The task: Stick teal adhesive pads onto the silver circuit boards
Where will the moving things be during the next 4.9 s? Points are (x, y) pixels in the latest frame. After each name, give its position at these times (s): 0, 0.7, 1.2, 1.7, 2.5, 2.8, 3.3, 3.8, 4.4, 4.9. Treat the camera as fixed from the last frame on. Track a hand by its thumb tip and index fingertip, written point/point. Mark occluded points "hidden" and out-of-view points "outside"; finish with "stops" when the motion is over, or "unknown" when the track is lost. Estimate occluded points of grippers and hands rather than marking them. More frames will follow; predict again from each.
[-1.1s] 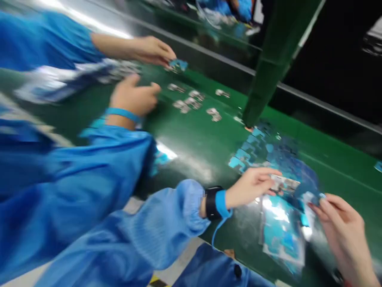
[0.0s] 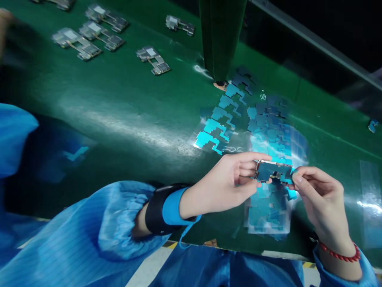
left hand: (262, 185)/(275, 161) (262, 185)/(273, 160) (264, 183)/(273, 162) (266, 178)/(272, 161) (266, 176)/(273, 162) stops
right hand: (293, 178)/(294, 176) (289, 176)/(291, 174) (288, 176)/(289, 174) (287, 176)/(288, 174) (287, 177)/(287, 175) (287, 177)/(287, 176) (286, 177)/(287, 176) (285, 175)/(286, 176) stops

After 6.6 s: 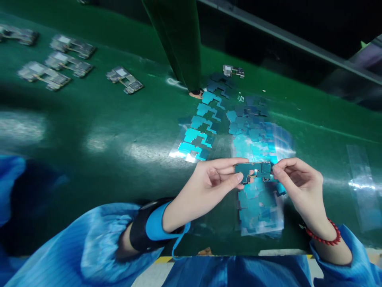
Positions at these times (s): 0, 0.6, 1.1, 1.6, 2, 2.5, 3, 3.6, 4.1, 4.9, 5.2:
silver circuit board: (254, 172) (259, 167) (299, 92) (318, 97) (362, 110) stops
teal adhesive pad: (254, 171) (259, 166) (298, 92) (318, 97) (362, 110) stops
silver circuit board: (233, 72) (233, 72) (233, 72) (245, 59) hidden hidden hidden hidden hidden hidden hidden
teal adhesive pad: hidden hidden hidden hidden hidden hidden (287, 162) (311, 170) (325, 164) (251, 187) hidden
left hand: (247, 176)/(250, 161) (254, 177)/(252, 158) (236, 160)/(237, 152) (232, 160)/(235, 153) (230, 145)/(237, 137) (218, 135)/(221, 132) (220, 140)/(217, 123) (228, 147)/(226, 134) (247, 163)/(248, 160) (255, 176)/(254, 193) (257, 177)/(256, 193)
right hand: (273, 168)/(275, 171) (269, 172)/(264, 167) (309, 82)/(309, 82) (252, 77)/(254, 73) (251, 122)/(255, 112) (278, 171)/(286, 153) (283, 170)/(291, 153) (305, 174)/(315, 159) (325, 170)/(327, 160) (252, 187)/(248, 184) (254, 188)/(249, 189)

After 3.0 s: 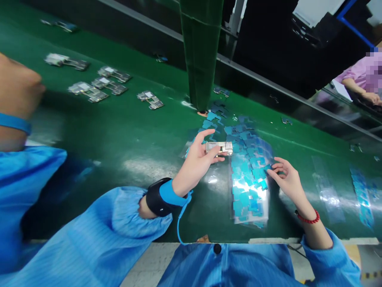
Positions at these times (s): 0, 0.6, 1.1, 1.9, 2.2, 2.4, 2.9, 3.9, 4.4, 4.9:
silver circuit board: (219, 148) (233, 154) (246, 172) (235, 184) (236, 183) (237, 179) (205, 165) hidden hidden (213, 142)
teal adhesive pad: (269, 167) (288, 175) (294, 166) (242, 178) hidden hidden hidden hidden hidden (258, 157)
left hand: (221, 145)/(218, 134) (227, 149)/(224, 142) (240, 158)/(240, 159) (245, 165)/(245, 181) (247, 166)/(246, 181) (244, 163)/(245, 179) (220, 150)/(217, 164) (246, 153)/(242, 147) (246, 153)/(241, 147) (233, 155)/(231, 140)
right hand: (266, 172)/(272, 161) (284, 177)/(291, 166) (294, 169)/(296, 163) (243, 179)/(240, 176) (244, 180)/(241, 179) (250, 192)/(250, 197) (267, 167)/(268, 169) unknown

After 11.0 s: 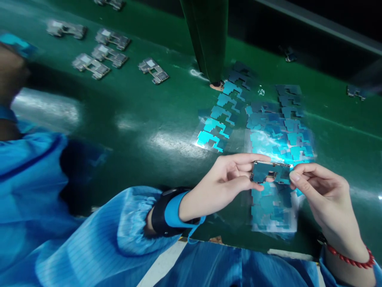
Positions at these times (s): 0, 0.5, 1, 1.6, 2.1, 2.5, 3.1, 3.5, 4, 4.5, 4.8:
left hand: (263, 184)/(278, 162) (261, 184)/(277, 163) (263, 183)/(275, 162) (269, 175)/(274, 161) (268, 174)/(272, 163) (270, 172)/(271, 163) (268, 170)/(268, 162) (267, 168)/(269, 161) (269, 170)/(270, 162) (267, 168)/(270, 161) (267, 167)/(269, 160)
right hand: (289, 176)/(290, 178) (289, 176)/(290, 178) (289, 176)/(290, 177) (288, 176)/(290, 177) (288, 176)/(290, 181) (285, 176)/(287, 180) (285, 175)/(286, 179) (285, 175)/(287, 179) (276, 181)/(280, 168) (288, 173)/(284, 170) (290, 173)/(281, 172)

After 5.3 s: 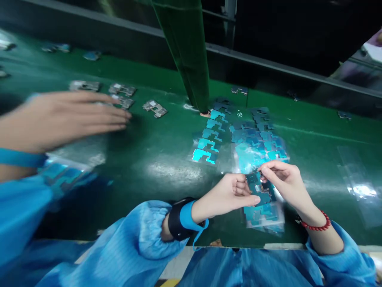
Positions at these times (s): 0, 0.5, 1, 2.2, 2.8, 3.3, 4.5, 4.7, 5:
silver circuit board: (260, 187) (249, 173) (250, 173) (253, 173) (170, 94) (152, 102) (158, 100) stops
teal adhesive pad: (260, 187) (249, 174) (250, 173) (254, 173) (171, 95) (154, 103) (160, 101) stops
left hand: (262, 202)/(252, 197) (262, 187)/(255, 175) (260, 182)/(255, 175) (252, 171)/(260, 175) (166, 98)/(166, 97) (144, 100)/(139, 97) (135, 100)/(144, 99) (136, 100)/(144, 99) (142, 97)/(146, 99)
right hand: (261, 168)/(260, 174) (262, 171)/(259, 177) (266, 169)/(259, 174) (269, 169)/(265, 173) (272, 130)/(269, 129) (285, 122)/(282, 122) (281, 125)/(281, 124) (281, 125)/(281, 125) (283, 124)/(283, 122)

